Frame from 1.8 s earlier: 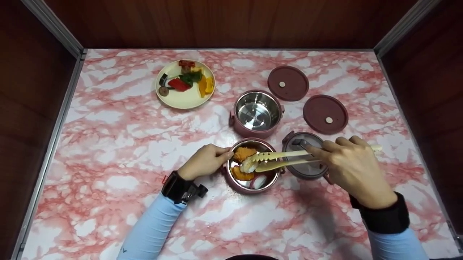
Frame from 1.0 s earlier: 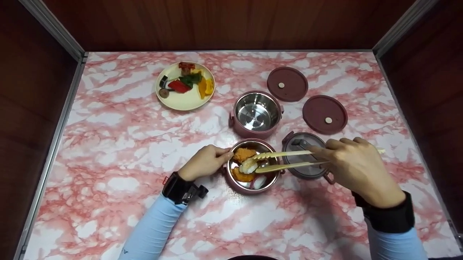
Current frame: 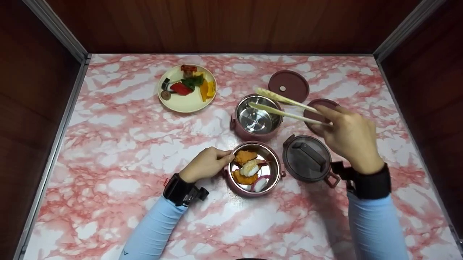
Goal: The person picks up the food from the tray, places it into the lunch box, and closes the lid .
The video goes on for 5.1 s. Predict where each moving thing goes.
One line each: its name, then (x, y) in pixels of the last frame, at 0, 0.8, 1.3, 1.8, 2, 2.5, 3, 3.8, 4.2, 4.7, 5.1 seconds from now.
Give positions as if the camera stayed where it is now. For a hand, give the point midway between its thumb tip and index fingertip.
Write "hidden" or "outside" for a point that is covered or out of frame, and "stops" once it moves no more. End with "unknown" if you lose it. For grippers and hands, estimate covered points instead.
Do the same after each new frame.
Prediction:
cream plastic tongs: (300, 112) (247, 80) (229, 77) (225, 77) (227, 77) (235, 79) (273, 87) (297, 166) (301, 173) (297, 172) (292, 167)
dark green leafy vegetable: (197, 80) (197, 80) (197, 80) (196, 79) (197, 78) (196, 82) (221, 89) (244, 179) (248, 186) (244, 185) (239, 180)
right hand: (316, 114) (260, 83) (243, 78) (242, 76) (243, 77) (247, 82) (290, 90) (315, 165) (320, 172) (313, 170) (305, 165)

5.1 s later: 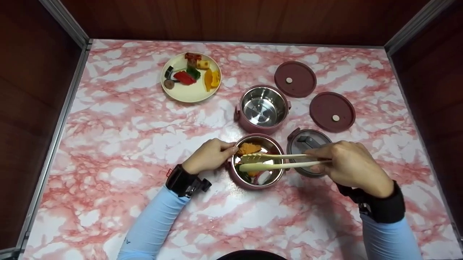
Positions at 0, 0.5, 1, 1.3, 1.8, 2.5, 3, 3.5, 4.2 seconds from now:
cream plastic tongs: (297, 161) (307, 137) (288, 92) (263, 71) (235, 59) (232, 58) (271, 58) (312, 121) (306, 131)
yellow food roll: (203, 64) (203, 64) (203, 64) (203, 64) (203, 64) (204, 60) (217, 72) (268, 154) (268, 162)
right hand: (311, 159) (326, 138) (306, 96) (279, 75) (248, 62) (247, 58) (281, 57) (328, 115) (326, 121)

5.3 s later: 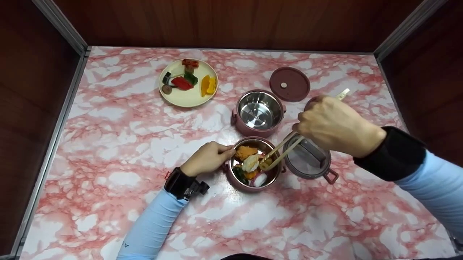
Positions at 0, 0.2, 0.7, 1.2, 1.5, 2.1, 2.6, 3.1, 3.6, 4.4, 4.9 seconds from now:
cream plastic tongs: (297, 136) (300, 131) (287, 80) (242, 70) (225, 73) (226, 78) (257, 81) (297, 137) (307, 172) (304, 167) (315, 156)
green pepper slice: (190, 78) (190, 78) (190, 78) (190, 78) (190, 78) (192, 78) (206, 70) (248, 119) (250, 180) stops
right hand: (321, 124) (319, 121) (298, 77) (254, 75) (238, 79) (239, 80) (275, 87) (316, 145) (325, 172) (319, 163) (330, 156)

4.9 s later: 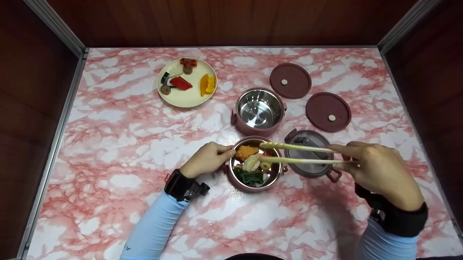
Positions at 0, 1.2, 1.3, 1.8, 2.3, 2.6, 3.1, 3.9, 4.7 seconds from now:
cream plastic tongs: (317, 155) (277, 77) (269, 75) (229, 77) (210, 82) (211, 83) (240, 64) (299, 110) (298, 109)
red pepper slice: (181, 84) (181, 84) (181, 84) (181, 84) (178, 81) (178, 81) (198, 51) (257, 99) (256, 104)
left hand: (240, 149) (243, 94) (246, 95) (241, 100) (240, 105) (240, 106) (239, 108) (238, 113) (238, 112)
right hand: (332, 155) (293, 82) (285, 81) (243, 81) (225, 87) (224, 86) (257, 69) (311, 110) (310, 108)

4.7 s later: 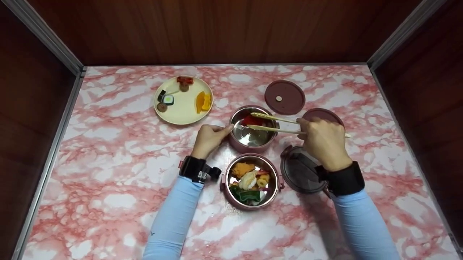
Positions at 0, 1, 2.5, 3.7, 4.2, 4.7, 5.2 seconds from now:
cream plastic tongs: (292, 126) (271, 98) (193, 93) (284, 107) (308, 120) (293, 117) (299, 118)
seaweed sushi roll with red center: (162, 94) (162, 94) (162, 93) (236, 102) (261, 125) (265, 129) (264, 130)
right hand: (304, 125) (287, 101) (210, 95) (302, 110) (323, 122) (312, 109) (318, 118)

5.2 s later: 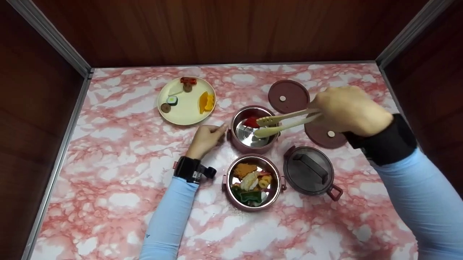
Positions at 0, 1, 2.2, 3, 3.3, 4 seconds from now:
cream plastic tongs: (301, 118) (236, 94) (201, 107) (260, 102) (288, 119) (286, 133)
brown meatball: (166, 108) (166, 108) (172, 109) (219, 98) (247, 112) (245, 129)
left hand: (229, 129) (174, 116) stops
right hand: (320, 119) (255, 99) (217, 106) (277, 106) (308, 122) (302, 136)

